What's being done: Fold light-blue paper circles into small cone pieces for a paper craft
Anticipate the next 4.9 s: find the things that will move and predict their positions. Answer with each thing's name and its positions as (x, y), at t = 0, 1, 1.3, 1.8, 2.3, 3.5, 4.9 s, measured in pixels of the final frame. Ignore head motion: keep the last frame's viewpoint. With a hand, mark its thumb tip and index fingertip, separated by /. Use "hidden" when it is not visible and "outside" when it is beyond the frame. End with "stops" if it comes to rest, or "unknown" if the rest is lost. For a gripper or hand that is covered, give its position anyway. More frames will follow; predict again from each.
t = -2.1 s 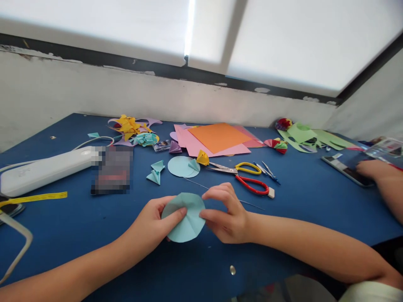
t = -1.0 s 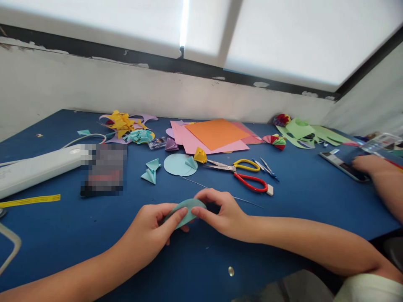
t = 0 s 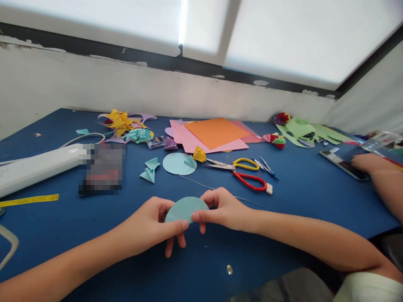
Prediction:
left hand: (197, 227)/(193, 230) (189, 216)/(181, 229) (189, 215)/(178, 230) (195, 222)/(190, 233) (192, 223)/(189, 236) (187, 212)/(167, 236) (183, 235)/(192, 197)
right hand: (193, 221)/(195, 221) (197, 211)/(201, 221) (197, 212)/(200, 222) (194, 214)/(199, 221) (195, 222)/(192, 224) (197, 218)/(202, 223) (194, 221)/(200, 219)

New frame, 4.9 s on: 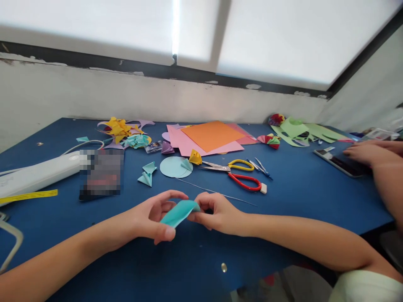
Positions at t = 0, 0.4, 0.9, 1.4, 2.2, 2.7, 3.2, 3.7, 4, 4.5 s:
light-blue paper circle: (179, 214) (180, 224) (180, 223) (176, 204) (172, 214) (171, 218) (173, 230) (171, 230) (170, 231) (177, 242)
left hand: (175, 234)/(187, 199) (180, 249)/(192, 210) (178, 248)/(192, 209) (179, 199)/(187, 204) (174, 198)/(187, 202) (173, 205)/(181, 204) (182, 226)/(185, 218) (180, 221)/(188, 215) (181, 219)/(186, 215) (185, 222)/(188, 222)
right hand: (188, 221)/(195, 219) (191, 220)/(190, 210) (198, 214)/(195, 216) (200, 216)/(190, 201) (190, 229)/(184, 193) (195, 219)/(187, 189) (198, 220)/(185, 199) (189, 234)/(182, 208) (193, 229)/(182, 211) (195, 215)/(187, 215)

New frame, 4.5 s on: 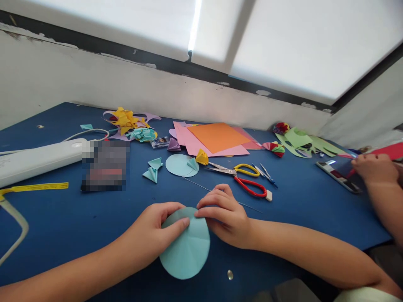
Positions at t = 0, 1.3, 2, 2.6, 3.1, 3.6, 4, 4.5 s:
light-blue paper circle: (186, 244) (190, 253) (182, 212) (190, 204) (188, 206) (189, 212) (187, 216) (185, 220)
left hand: (196, 223)/(197, 223) (194, 233)/(197, 255) (166, 192)/(199, 214) (199, 218)/(197, 239) (186, 219)/(187, 196) (181, 226)/(195, 223) (178, 231)/(195, 231) (179, 231)/(196, 232)
right hand: (206, 217)/(198, 216) (202, 233)/(200, 233) (201, 217)/(205, 216) (200, 227)/(191, 237) (202, 226)/(200, 245) (203, 220)/(215, 232) (201, 222)/(215, 232) (204, 245)/(199, 236)

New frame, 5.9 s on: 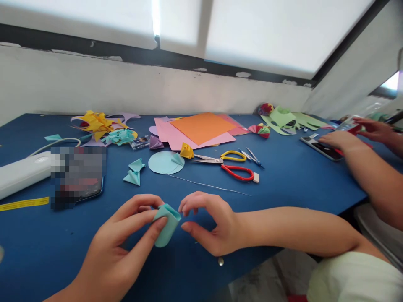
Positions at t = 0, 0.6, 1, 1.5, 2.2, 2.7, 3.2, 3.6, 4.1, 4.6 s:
light-blue paper circle: (167, 225) (169, 220) (172, 229) (174, 231) (181, 267) (170, 267) (170, 262) (171, 254) (172, 265) (172, 265)
left hand: (162, 221)/(169, 225) (157, 233)/(170, 236) (156, 243)/(171, 242) (147, 233)/(162, 230) (175, 237)/(182, 254) (171, 245)/(184, 252) (167, 253)/(185, 245) (160, 249)/(181, 241) (177, 250)/(189, 252) (166, 245)/(175, 251)
right hand: (187, 230)/(183, 213) (187, 234)/(184, 222) (189, 231)/(185, 223) (194, 222)/(187, 219) (198, 246)/(189, 241) (186, 256)/(180, 246) (192, 247)/(182, 249) (185, 241)/(181, 237) (186, 254)/(180, 243) (181, 243)/(180, 243)

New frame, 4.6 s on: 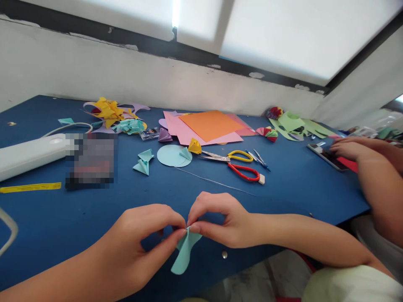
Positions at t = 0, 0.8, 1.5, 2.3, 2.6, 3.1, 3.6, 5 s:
light-blue paper circle: (184, 249) (186, 247) (188, 225) (191, 226) (186, 219) (176, 214) (181, 221) (185, 228)
left hand: (179, 230)/(187, 238) (179, 239)/(191, 233) (178, 225)/(185, 226) (182, 220)/(183, 222) (183, 211)/(186, 219) (180, 198)/(175, 215) (179, 204)/(172, 196) (176, 211)/(180, 208)
right hand: (193, 231)/(191, 231) (196, 234)/(197, 237) (196, 224)/(194, 224) (193, 213)/(191, 216) (190, 210)/(189, 213) (193, 234)/(185, 232) (202, 239)/(190, 232) (203, 238)/(200, 231)

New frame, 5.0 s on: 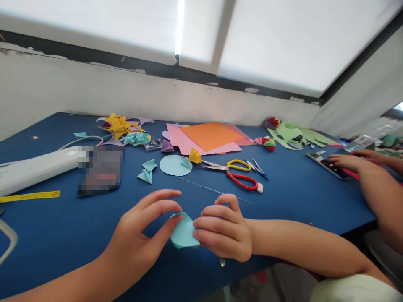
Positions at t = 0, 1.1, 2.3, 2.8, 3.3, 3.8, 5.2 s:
light-blue paper circle: (184, 232) (181, 240) (185, 255) (183, 232) (190, 238) (191, 245) (185, 221)
left hand: (176, 216)/(180, 213) (177, 218)/(173, 214) (186, 236)/(197, 240) (181, 229)/(198, 225) (186, 242)/(192, 257) (187, 245)/(194, 257) (194, 228)/(186, 243)
right hand: (200, 241)/(198, 235) (196, 238)/(192, 240) (204, 245)/(197, 242) (199, 235)/(195, 232) (196, 239)/(193, 229) (194, 236)/(195, 235) (192, 226)/(194, 229)

